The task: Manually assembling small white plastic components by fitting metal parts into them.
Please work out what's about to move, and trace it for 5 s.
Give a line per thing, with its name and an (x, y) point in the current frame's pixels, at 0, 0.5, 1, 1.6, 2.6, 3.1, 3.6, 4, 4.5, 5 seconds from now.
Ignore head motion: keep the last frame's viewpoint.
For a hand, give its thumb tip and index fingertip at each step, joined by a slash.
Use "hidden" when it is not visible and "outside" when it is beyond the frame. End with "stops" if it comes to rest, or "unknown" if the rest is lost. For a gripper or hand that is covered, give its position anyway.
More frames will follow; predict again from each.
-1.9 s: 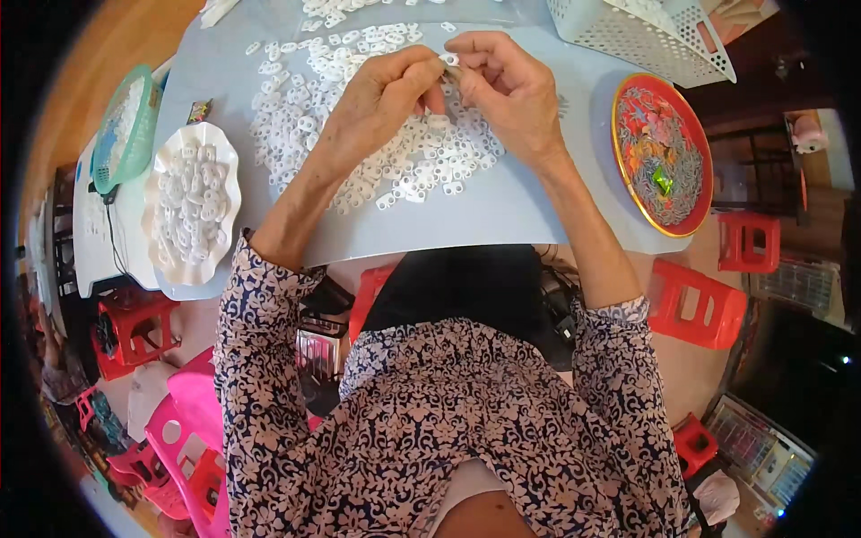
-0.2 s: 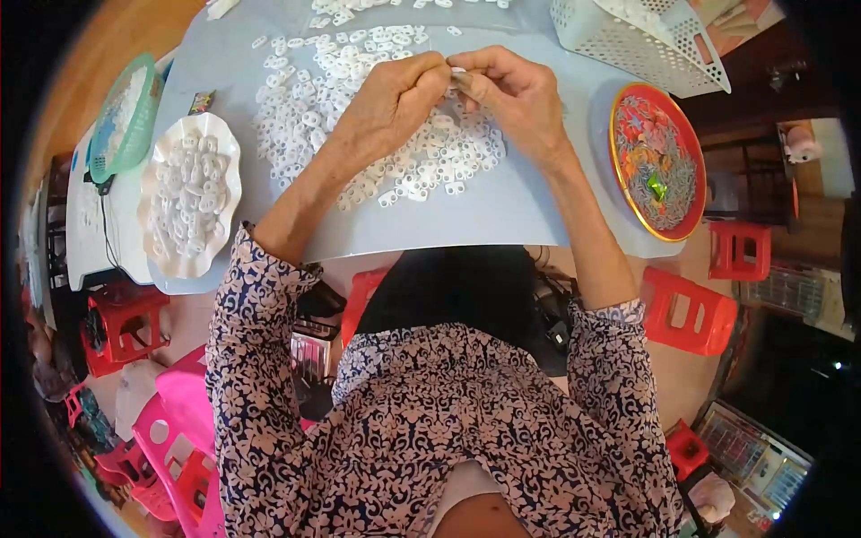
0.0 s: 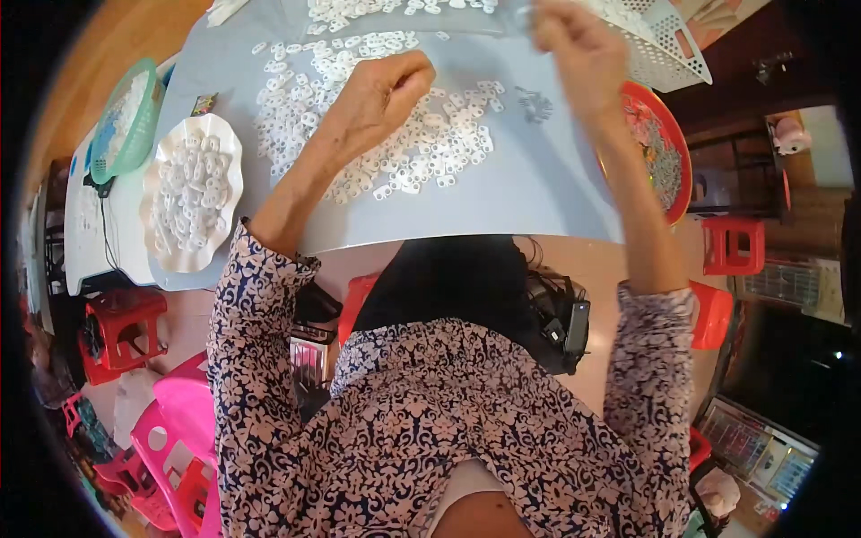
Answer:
white plastic base with holes: hidden hidden hidden (429, 66) (431, 81) (436, 84) (437, 88) (441, 79) (438, 89) (446, 95)
small metal pin: hidden hidden hidden hidden hidden hidden (543, 74) (472, 73) (449, 84) (450, 87)
left hand: (425, 73)/(418, 88) (430, 100)/(429, 93) (417, 74)/(418, 64) (418, 69)/(419, 79) (424, 83)/(427, 91) (431, 86)/(431, 96) (429, 90)/(432, 96) (426, 80)/(431, 91) (429, 89)/(429, 101) (436, 101)/(434, 112)
right hand: (516, 36)/(504, 26) (567, 13)/(560, 6) (447, 91)/(448, 83) (445, 66)/(440, 67) (539, 87)/(538, 83) (542, 82)/(541, 78) (546, 83)/(537, 71) (481, 80)/(468, 60) (458, 87)/(448, 67) (456, 89)/(450, 67)

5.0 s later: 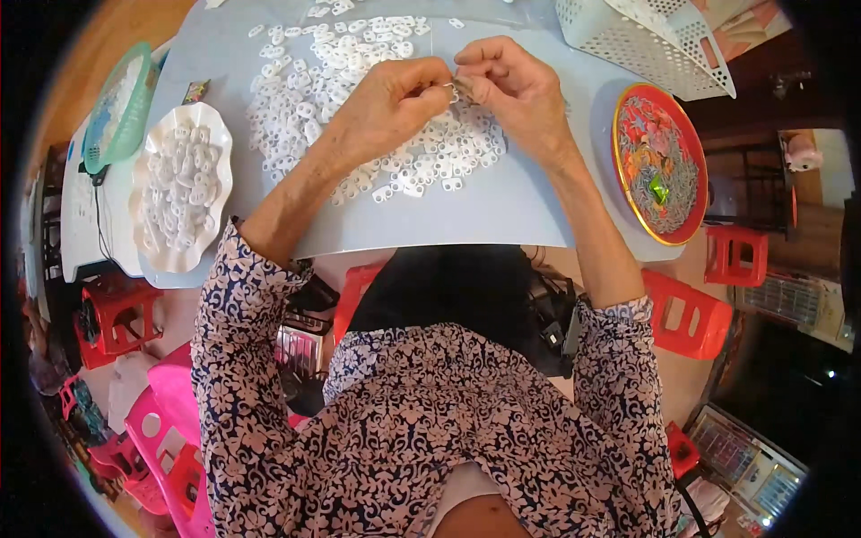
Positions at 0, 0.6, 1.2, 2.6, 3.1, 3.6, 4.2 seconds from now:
white plastic base with holes: (452, 90) (454, 76) (452, 78) (461, 78) (450, 76) (450, 77) (456, 63)
left hand: (441, 96)/(438, 108) (446, 87)/(446, 94) (444, 83)/(447, 91) (426, 56)/(439, 59) (431, 59)/(447, 69) (424, 51)/(445, 66) (444, 85)/(439, 83)
right hand: (463, 85)/(458, 60) (464, 72)/(467, 83) (464, 74)/(463, 79) (472, 72)/(461, 76) (459, 78)/(448, 76) (461, 79)/(460, 58) (471, 61)/(465, 49)

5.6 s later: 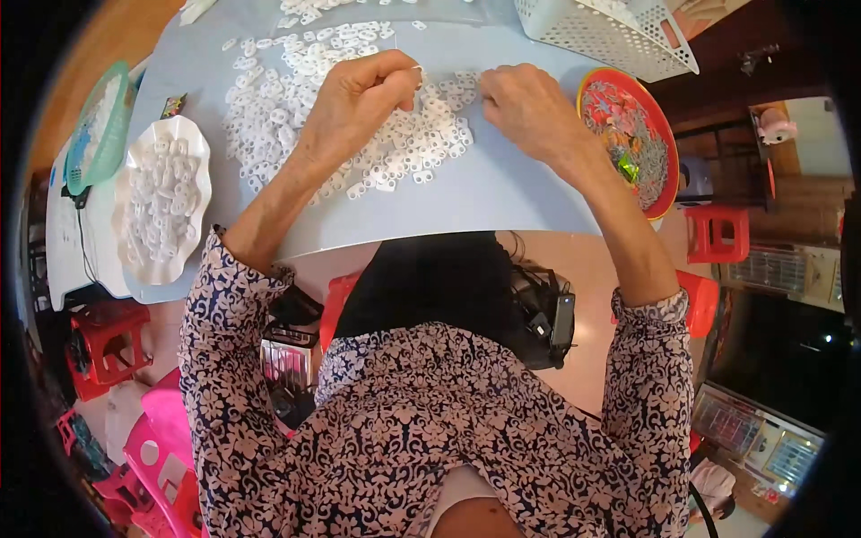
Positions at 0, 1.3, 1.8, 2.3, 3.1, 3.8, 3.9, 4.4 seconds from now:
white plastic base with holes: (418, 74) (419, 70) (417, 72) (421, 72) (422, 67) (442, 52) (443, 52) (453, 53)
left hand: (410, 75)/(415, 91) (410, 75)/(414, 93) (411, 76)/(413, 95) (412, 80)/(413, 100) (415, 73)/(419, 93) (392, 64)/(380, 76) (397, 69)/(386, 79) (421, 84)/(425, 79)
right hand: (489, 99)/(491, 96) (439, 65)/(436, 45) (432, 68)/(432, 47) (434, 66)/(427, 70) (435, 63)/(427, 69) (444, 55)/(436, 54) (448, 54)/(439, 53) (461, 50)/(451, 48)

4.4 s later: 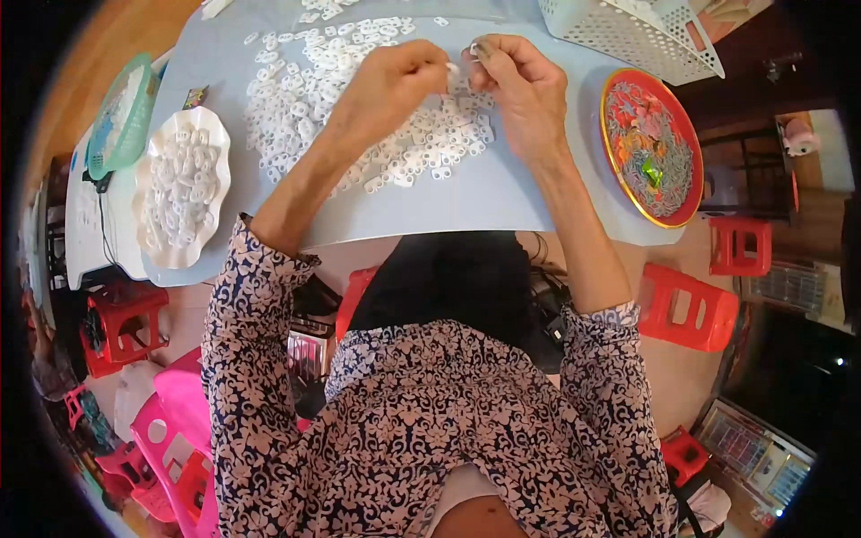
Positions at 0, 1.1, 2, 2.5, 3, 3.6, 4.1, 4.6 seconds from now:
white plastic base with holes: (475, 50) (452, 62) (445, 69) (445, 65) (444, 65) (449, 69) stops
white oval plastic cover: (452, 69) (445, 41) (444, 53) (446, 51) (442, 54) (449, 62) (452, 69) (453, 69)
left hand: (442, 81)/(447, 76) (425, 43)/(445, 59) (428, 58)/(426, 85) (426, 59)/(426, 84) (425, 55)/(427, 81) (430, 57)/(434, 82) (434, 64)/(428, 91) (436, 64)/(429, 92)
right hand: (482, 48)/(472, 45) (454, 66)/(458, 40) (451, 71)/(454, 43) (454, 66)/(450, 42) (442, 76)/(445, 43) (434, 83)/(442, 53) (442, 83)/(445, 65) (440, 84)/(450, 70)

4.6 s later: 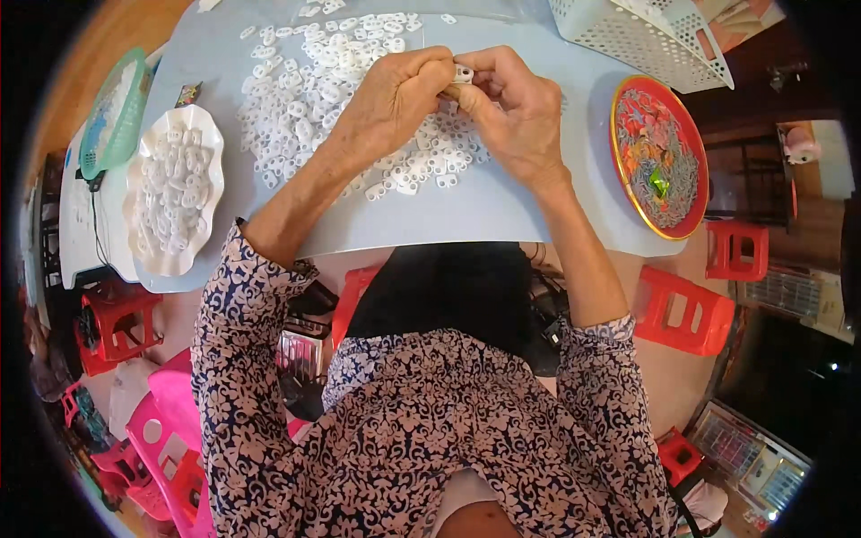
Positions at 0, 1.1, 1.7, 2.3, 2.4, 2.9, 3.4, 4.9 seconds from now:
white oval plastic cover: (463, 71) (459, 56) (463, 66) (467, 61) (461, 54) (467, 55) (446, 39) (453, 43)
left hand: (445, 65)/(436, 95) (440, 52)/(432, 81) (442, 61)/(436, 90) (447, 59)/(445, 88) (445, 54)/(442, 82) (446, 54)/(454, 74) (429, 39)/(443, 54) (438, 48)/(449, 62)
right hand: (448, 87)/(459, 72) (462, 72)/(453, 50) (455, 85)/(460, 65) (454, 81)/(460, 63) (456, 74)/(458, 56) (466, 70)/(470, 42) (464, 76)/(464, 43) (462, 75)/(457, 78)

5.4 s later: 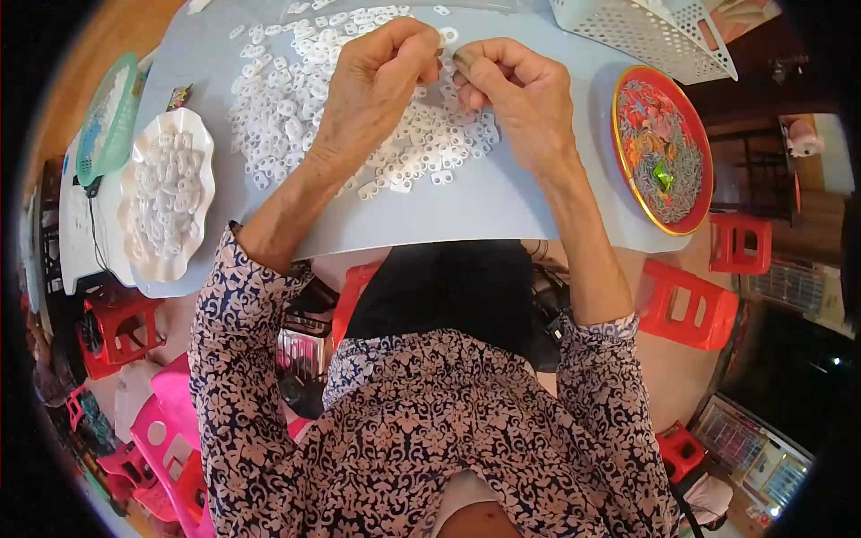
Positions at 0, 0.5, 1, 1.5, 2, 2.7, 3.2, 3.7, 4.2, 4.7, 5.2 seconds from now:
white plastic base with holes: (456, 58) (458, 56) (459, 57) (457, 59) (458, 55) (452, 64) (447, 57) (455, 65) (460, 76) (461, 75) (451, 66)
white oval plastic cover: (447, 35) (447, 37) (450, 38) (453, 43) (460, 41) (457, 50) (451, 44) (455, 57) (460, 70) (461, 70) (451, 61)
left hand: (431, 40)/(440, 57) (427, 40)/(441, 59) (431, 40)/(444, 65) (438, 45)/(443, 64) (443, 45)/(448, 68) (436, 46)/(439, 73) (431, 42)/(436, 73) (437, 49)/(428, 79) (437, 62)/(429, 90) (441, 62)/(431, 90) (433, 52)/(430, 83)
right hand: (464, 60)/(456, 67) (465, 59)/(458, 63) (465, 61)/(458, 69) (468, 57)/(457, 64) (467, 58)/(463, 38) (464, 69)/(460, 45) (461, 66)/(462, 39) (444, 82)/(452, 52) (445, 84)/(455, 62) (449, 84)/(462, 68) (453, 75)/(448, 55)

